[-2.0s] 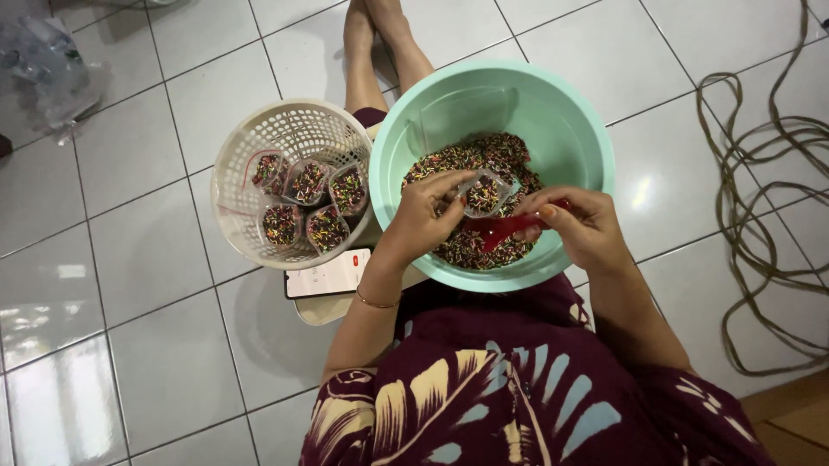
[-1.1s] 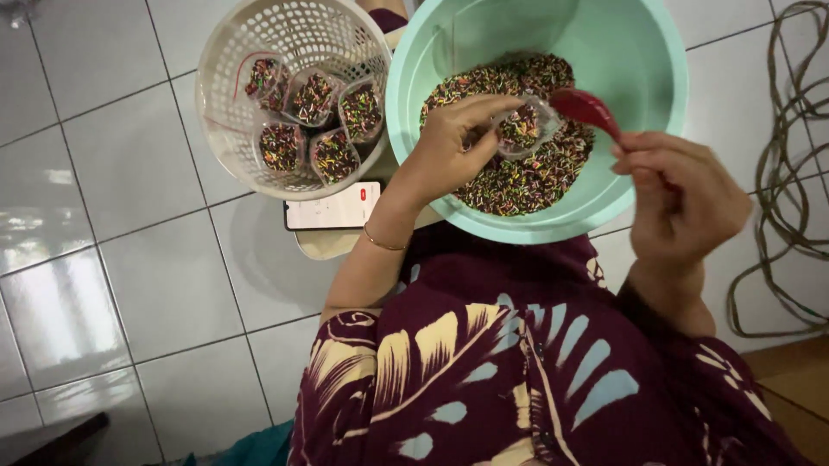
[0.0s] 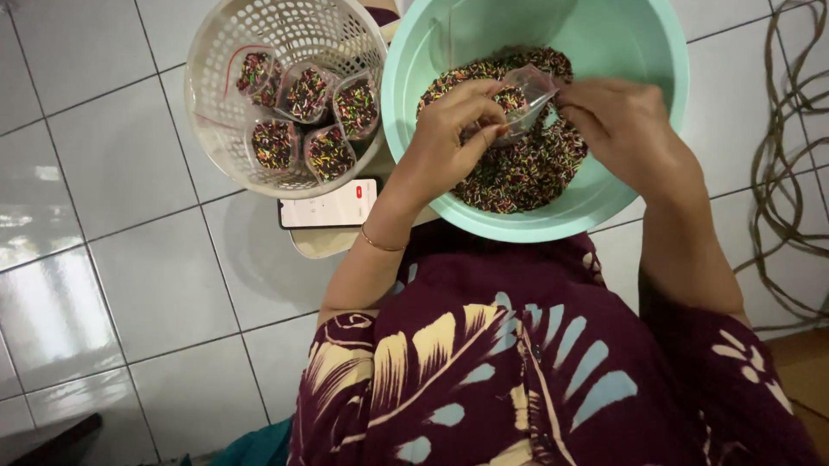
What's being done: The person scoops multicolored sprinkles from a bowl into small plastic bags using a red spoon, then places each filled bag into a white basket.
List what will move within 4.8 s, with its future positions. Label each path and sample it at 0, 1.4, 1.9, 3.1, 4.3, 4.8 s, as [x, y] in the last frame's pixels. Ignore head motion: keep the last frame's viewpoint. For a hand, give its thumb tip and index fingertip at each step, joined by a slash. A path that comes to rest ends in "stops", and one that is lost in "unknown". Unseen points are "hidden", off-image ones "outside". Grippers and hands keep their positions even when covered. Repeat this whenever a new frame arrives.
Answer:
red plastic spoon: hidden [590, 92] [577, 76] [560, 152] [564, 143] [598, 103]
small clear plastic bag of sprinkles: [521, 101] [515, 108] [510, 107] [501, 105] stops
left hand: [496, 130]/[504, 128] [485, 129]/[503, 124] [498, 119]/[493, 135] [492, 119]/[505, 88] stops
right hand: [570, 104]/[557, 95] [644, 99]/[624, 90] [593, 85]/[591, 78] [560, 152]/[556, 159] [580, 124]/[567, 128] [670, 72]/[640, 79]

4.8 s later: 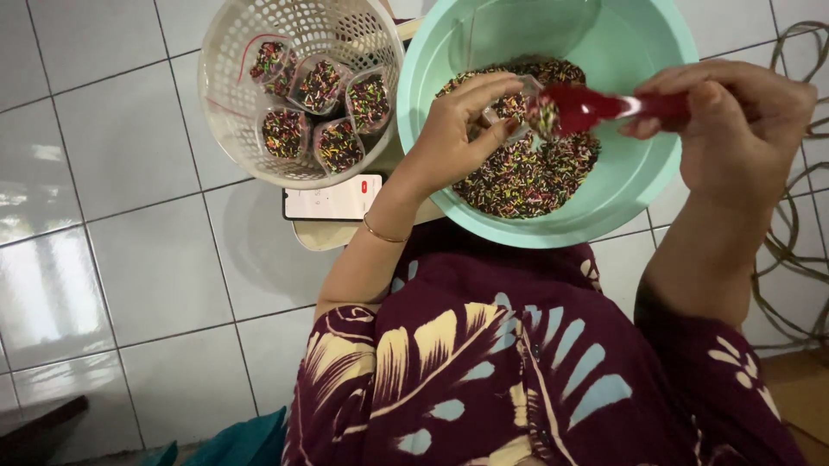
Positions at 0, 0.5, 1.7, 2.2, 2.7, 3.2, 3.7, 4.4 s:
red plastic spoon: [619, 107] [612, 124] [556, 181] [556, 178] [557, 171] [559, 186] [554, 184] [615, 132]
left hand: [505, 126]/[523, 86] [525, 141]/[528, 85] [499, 140]/[526, 97] [514, 136]/[513, 124] [517, 133]/[511, 131] [515, 143]/[502, 140] [517, 152]/[516, 52] [510, 153]/[504, 40]
right hand: [694, 80]/[662, 86] [647, 131]/[641, 127] [542, 188]/[533, 179] [545, 186]/[536, 177] [553, 178]/[546, 164] [566, 182]/[551, 173] [551, 189]/[536, 178] [660, 121]/[641, 120]

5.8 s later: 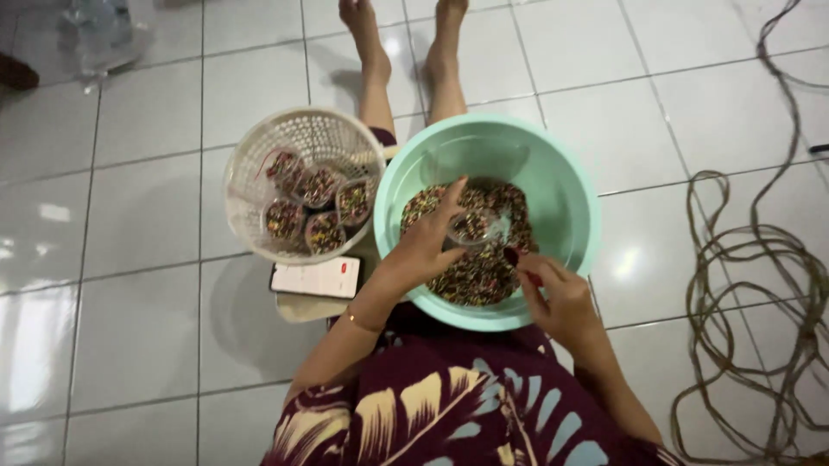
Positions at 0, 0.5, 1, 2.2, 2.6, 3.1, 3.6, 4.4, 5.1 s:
red plastic spoon: [522, 265] [522, 259] hidden [496, 248] [506, 245] [535, 206] [519, 225] [485, 268] [531, 230]
small clear plastic bag of sprinkles: [471, 228] [473, 229] [478, 229] [481, 214] [478, 215] [478, 218] [473, 214] stops
left hand: [463, 250]/[465, 177] [468, 256]/[473, 191] [452, 251]/[485, 207] [455, 228]/[465, 225] [450, 227]/[470, 225] [448, 243]/[468, 229] [450, 234]/[465, 227] [457, 229]/[460, 229] [458, 229]/[471, 209]
right hand: [514, 274]/[517, 271] [517, 264]/[511, 251] [499, 242]/[495, 238] [489, 256]/[484, 252] [502, 245]/[495, 245] [551, 204]/[547, 194] [536, 227]/[530, 226] [470, 274]/[462, 269] [562, 221]/[550, 216]

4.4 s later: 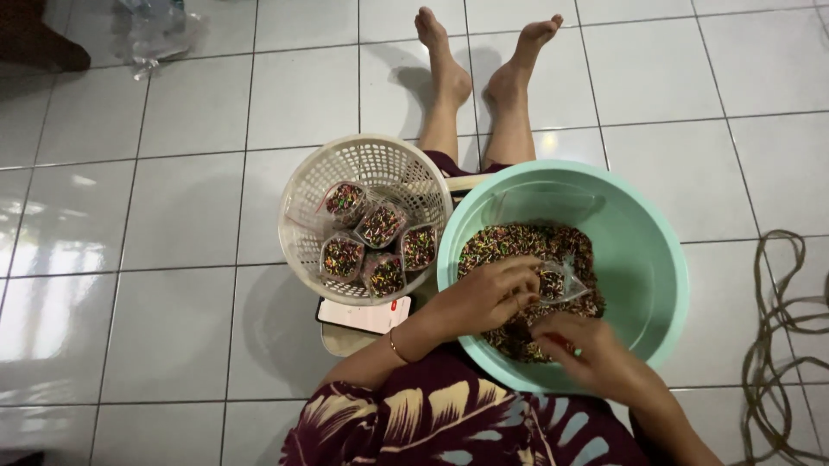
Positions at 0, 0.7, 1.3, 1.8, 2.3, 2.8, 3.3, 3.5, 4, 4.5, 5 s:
red plastic spoon: [557, 342] [630, 323] [639, 320] [563, 322] [622, 315] [636, 323] [614, 316] [608, 313] [571, 315] [631, 306] [636, 319]
left hand: [533, 298]/[534, 295] [535, 299]/[550, 276] [522, 289]/[529, 286] [525, 285]/[528, 286] [523, 282]/[531, 281] [521, 283]/[533, 280] [522, 279]/[530, 281] [524, 279]/[534, 278] [526, 277]/[534, 280] [525, 280]/[536, 280] [518, 277]/[533, 267]
right hand: [540, 346]/[529, 338] [672, 320]/[656, 312] [671, 335]/[667, 334] [554, 328]/[550, 320] [663, 310]/[645, 307] [649, 341]/[651, 339] [655, 357]/[651, 356] [629, 330]/[627, 338] [566, 317]/[558, 313] [675, 297]/[656, 299] [682, 331]/[669, 332]

